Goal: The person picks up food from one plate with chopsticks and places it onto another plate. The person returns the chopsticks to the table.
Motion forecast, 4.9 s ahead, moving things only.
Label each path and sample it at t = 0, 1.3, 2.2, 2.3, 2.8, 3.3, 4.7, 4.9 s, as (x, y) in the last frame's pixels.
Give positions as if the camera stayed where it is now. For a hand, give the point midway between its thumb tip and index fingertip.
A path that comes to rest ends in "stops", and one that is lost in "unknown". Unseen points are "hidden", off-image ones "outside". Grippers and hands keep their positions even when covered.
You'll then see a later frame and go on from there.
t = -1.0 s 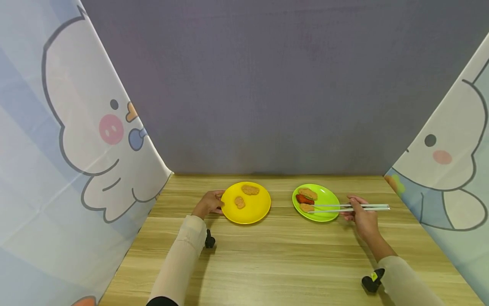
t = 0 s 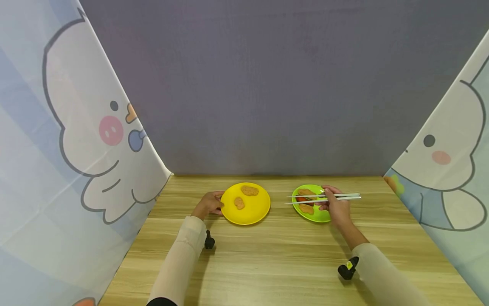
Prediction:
pair of white chopsticks: (323, 198) (282, 197) (266, 200) (265, 200) (265, 199) (269, 199) (291, 196) (296, 195)
small toy chicken nugget: (239, 203) (239, 203) (239, 203) (239, 203) (237, 203) (239, 201) (259, 197) (263, 194)
right hand: (327, 190) (282, 189) (265, 192) (264, 193) (266, 192) (270, 191) (296, 188) (302, 187)

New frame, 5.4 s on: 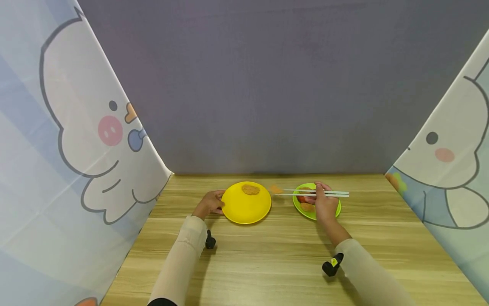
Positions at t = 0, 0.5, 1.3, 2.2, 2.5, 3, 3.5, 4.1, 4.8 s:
pair of white chopsticks: (312, 193) (328, 194) (349, 197) (361, 201) (361, 202) (361, 200) (346, 195) (327, 191) (301, 189)
small toy chicken nugget: (276, 190) (290, 189) (309, 189) (323, 193) stops
right hand: (320, 185) (336, 186) (357, 189) (370, 192) (370, 193) (369, 190) (352, 185) (331, 181) (303, 180)

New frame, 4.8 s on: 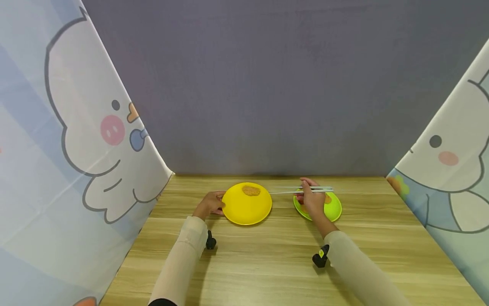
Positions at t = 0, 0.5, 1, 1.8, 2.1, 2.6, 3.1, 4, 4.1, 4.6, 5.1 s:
pair of white chopsticks: (303, 190) (288, 187) (280, 186) (277, 186) (277, 185) (280, 185) (284, 186) (306, 188) (309, 188) (322, 190) (338, 195)
tan toy chicken wing: (251, 190) (251, 190) (251, 190) (252, 190) (251, 190) (252, 190) (252, 189) (268, 189) (270, 189) (280, 188) (294, 190)
right hand: (304, 181) (288, 179) (278, 178) (276, 176) (278, 176) (280, 177) (285, 176) (310, 179) (312, 179) (328, 181) (346, 187)

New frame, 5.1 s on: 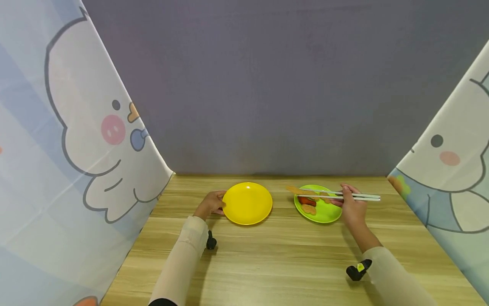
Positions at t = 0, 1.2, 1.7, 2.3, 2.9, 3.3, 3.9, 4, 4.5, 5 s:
pair of white chopsticks: (339, 195) (371, 211) (377, 212) (380, 213) (370, 207) (350, 204) (318, 207) (314, 210) (298, 218) (293, 228)
tan toy chicken wing: (295, 190) (323, 203) (328, 206) stops
right hand: (347, 187) (381, 202) (385, 204) (385, 204) (375, 199) (351, 198) (312, 207) (306, 209) (291, 223) (286, 237)

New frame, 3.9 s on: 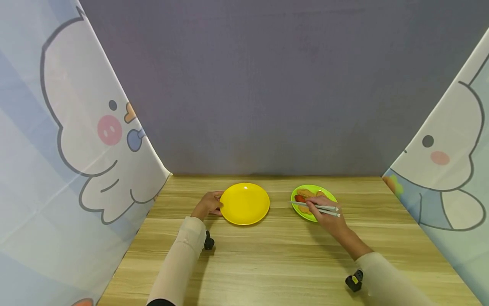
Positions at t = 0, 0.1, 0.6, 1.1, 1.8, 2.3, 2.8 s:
pair of white chopsticks: (315, 207) (311, 209) (296, 217) (291, 227) (285, 236) (283, 239) (282, 239)
right hand: (309, 206) (304, 208) (289, 222) (283, 236) (285, 247) (285, 248) (282, 250)

